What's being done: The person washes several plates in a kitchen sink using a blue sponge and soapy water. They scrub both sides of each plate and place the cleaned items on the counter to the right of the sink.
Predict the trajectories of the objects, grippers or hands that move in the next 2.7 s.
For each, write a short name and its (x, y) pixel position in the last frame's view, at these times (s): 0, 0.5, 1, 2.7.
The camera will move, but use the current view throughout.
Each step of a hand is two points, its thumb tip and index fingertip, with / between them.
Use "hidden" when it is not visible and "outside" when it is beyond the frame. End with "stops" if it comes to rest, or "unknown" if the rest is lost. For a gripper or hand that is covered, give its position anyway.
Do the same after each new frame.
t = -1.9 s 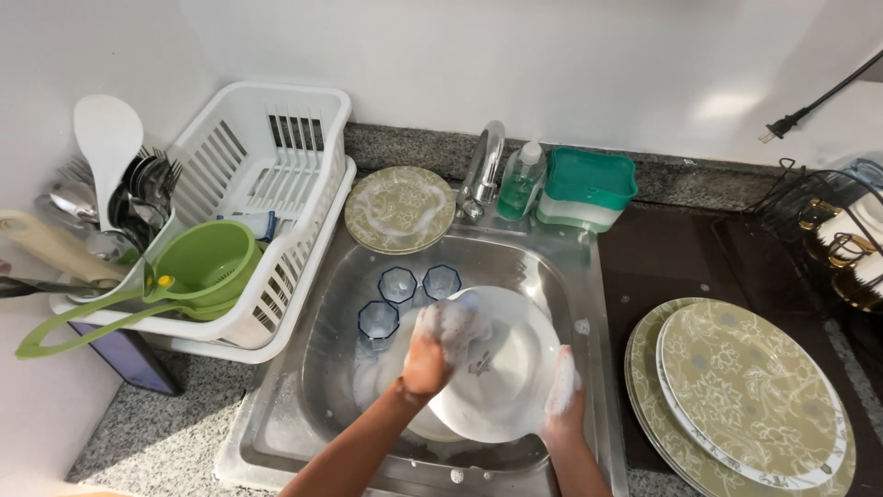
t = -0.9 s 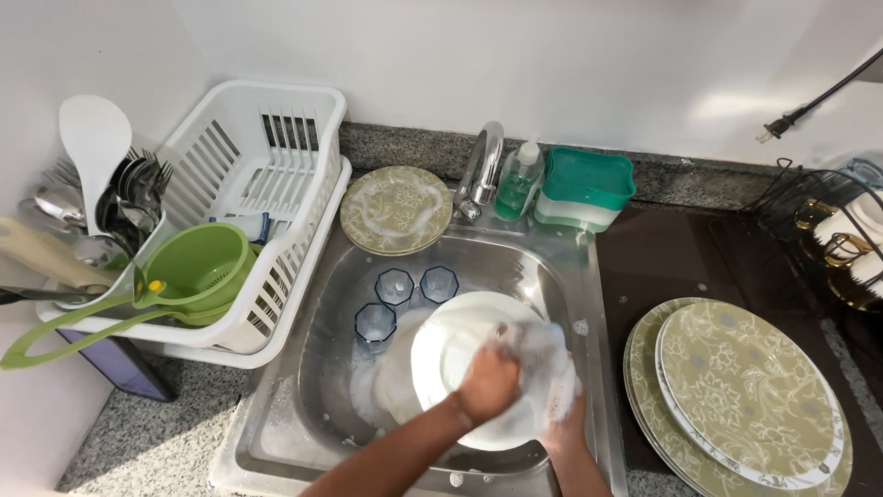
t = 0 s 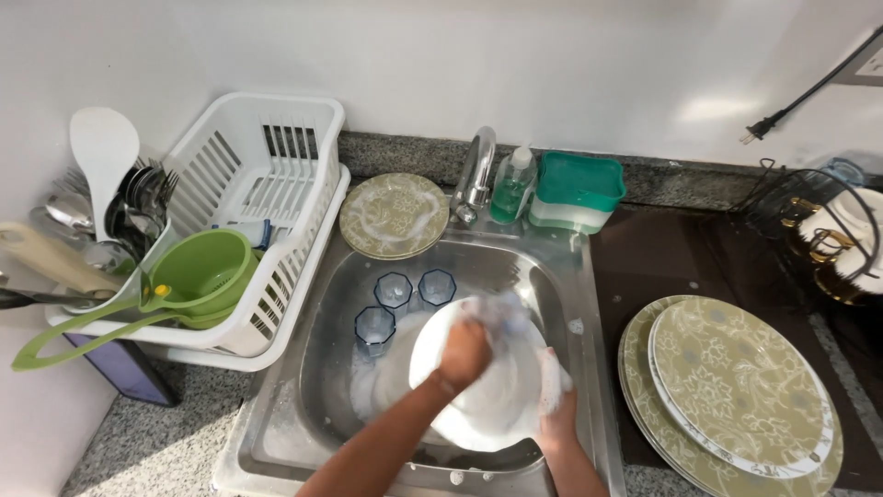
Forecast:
green floral plate with white underside: (481, 373) (499, 357) (486, 368) (493, 369)
blue sponge: (505, 315) (452, 382) (518, 380) (461, 315)
left hand: (478, 313)/(496, 308) (437, 350)/(434, 354) (501, 395)/(517, 379) (458, 327)/(471, 309)
right hand: (547, 359)/(537, 353) (560, 353)/(538, 366) (542, 376)/(560, 351) (561, 366)/(556, 360)

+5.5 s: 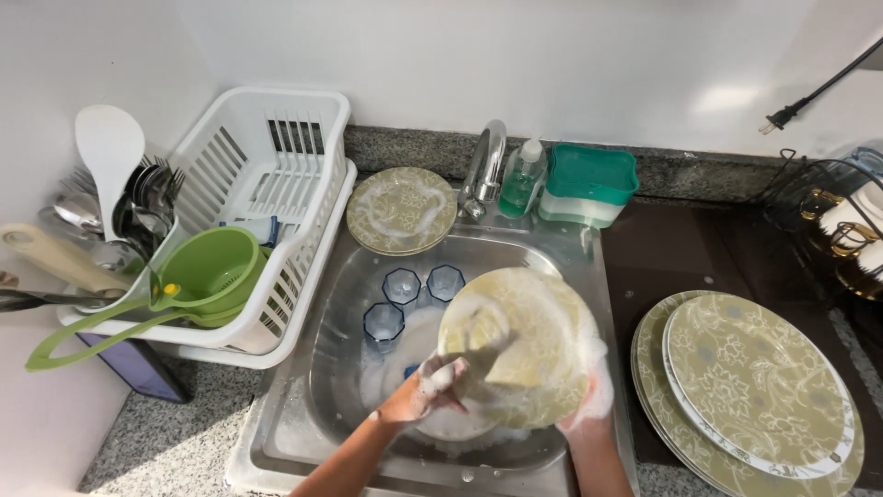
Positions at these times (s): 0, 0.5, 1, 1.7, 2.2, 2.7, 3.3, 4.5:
green floral plate with white underside: (517, 348) (431, 261) (404, 217) (402, 208) stops
green floral plate: (756, 377) (756, 377) (756, 377) (756, 377) (756, 377) (756, 377) (750, 376) (667, 355)
left hand: (467, 371)/(455, 391) (404, 289)/(407, 286) (392, 239)/(386, 238) (490, 367)/(491, 368) (490, 377)/(475, 390) (470, 384)/(471, 384) (688, 351)/(666, 334) (573, 322)/(583, 340)
right hand: (560, 373)/(553, 357) (543, 357)/(518, 342) (533, 355)/(511, 348) (484, 393)/(471, 392) (468, 417)/(460, 408) (666, 405)/(658, 382) (803, 406)/(842, 413) (704, 400)/(731, 346)

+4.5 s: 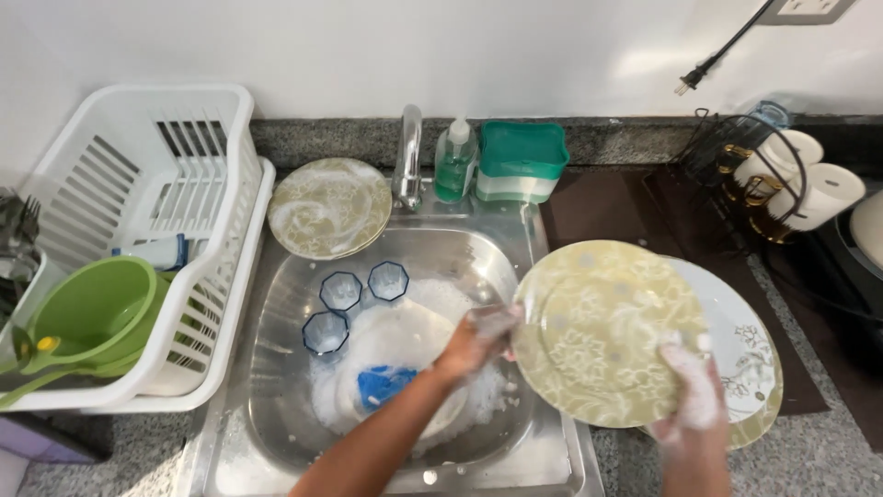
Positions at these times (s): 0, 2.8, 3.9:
blue sponge: (386, 385) (419, 369) (414, 339)
green floral plate: (610, 333) (457, 365) (435, 384)
left hand: (519, 309)/(531, 324) (402, 369)/(407, 345) (404, 360)/(415, 342)
right hand: (646, 373)/(667, 319) (507, 346)/(491, 355) (491, 349)/(472, 357)

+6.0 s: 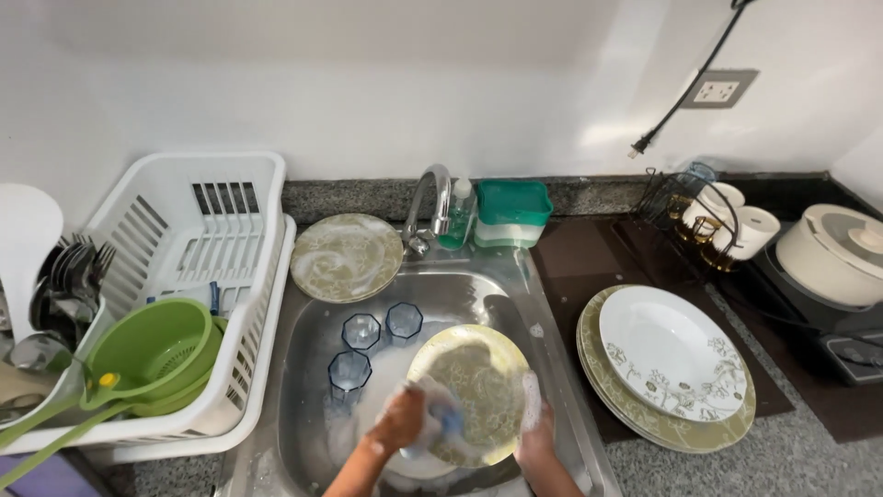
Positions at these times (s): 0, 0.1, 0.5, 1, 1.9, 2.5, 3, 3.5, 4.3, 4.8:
blue sponge: (446, 417) (430, 369) (495, 410) (466, 388) (441, 392) (495, 421) (508, 354) (432, 358) (490, 369) (451, 362)
left hand: (433, 416)/(443, 404) (413, 375)/(408, 362) (485, 424)/(497, 405) (464, 406)/(464, 381) (418, 383)/(411, 378) (475, 435)/(486, 420) (486, 367)/(496, 371) (423, 363)/(426, 347) (463, 384)/(464, 374) (443, 377)/(448, 351)
right hand: (526, 379)/(511, 388) (527, 371)/(510, 378) (523, 367)/(505, 377) (517, 377)/(505, 386) (543, 373)/(526, 366) (542, 366)/(523, 369) (529, 389)/(523, 382) (517, 371)/(502, 372) (517, 382)/(508, 376) (512, 375)/(507, 372)

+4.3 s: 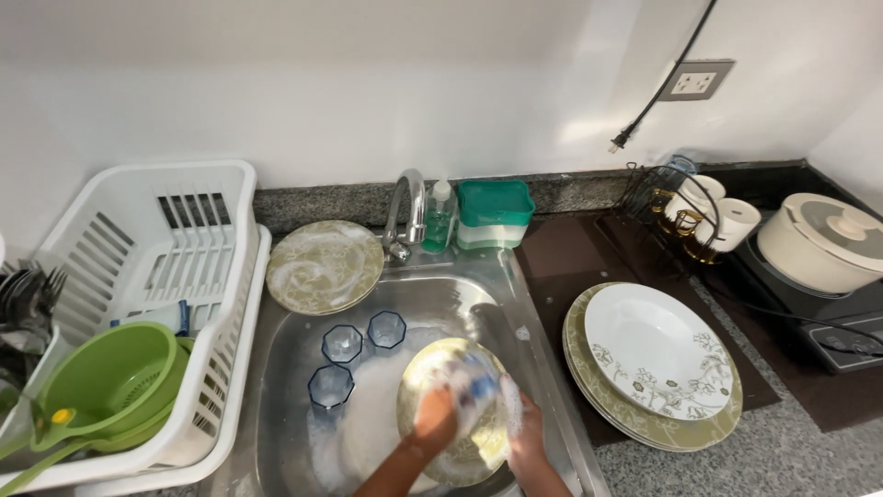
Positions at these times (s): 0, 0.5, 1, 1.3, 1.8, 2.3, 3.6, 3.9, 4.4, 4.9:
blue sponge: (477, 380) (437, 375) (424, 411) (475, 371) (429, 371) hidden (493, 414) (425, 435) (484, 423) (449, 359)
left hand: (450, 398)/(452, 386) (430, 392)/(434, 364) (410, 408)/(407, 396) (459, 385)/(470, 358) (426, 382)/(417, 355) unknown
right hand: (504, 394)/(495, 387) (499, 387)/(494, 383) (499, 387)/(495, 383) (504, 379)/(491, 384) (516, 380)/(504, 379) stops

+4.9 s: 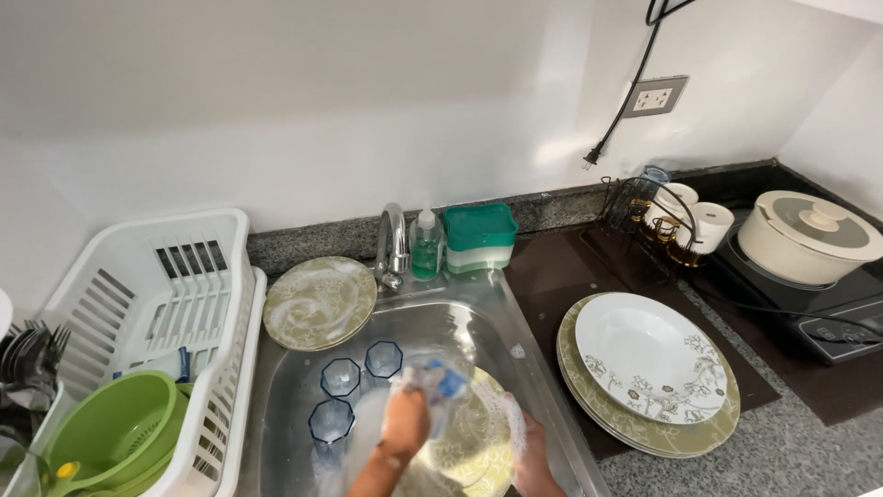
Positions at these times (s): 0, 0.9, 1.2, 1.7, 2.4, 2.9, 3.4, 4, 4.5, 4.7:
blue sponge: (444, 381) (475, 382) (447, 455) (493, 411) (454, 385) (429, 440) (497, 424) (449, 402) (426, 427) (449, 403)
left hand: (447, 392)/(444, 381) (473, 403)/(472, 387) (432, 462)/(449, 452) (484, 429)/(490, 411) (458, 403)/(455, 376) (418, 451)/(410, 423) (485, 442)/(474, 430) (445, 419)/(441, 405) (420, 448)/(405, 420) (444, 424)/(449, 398)

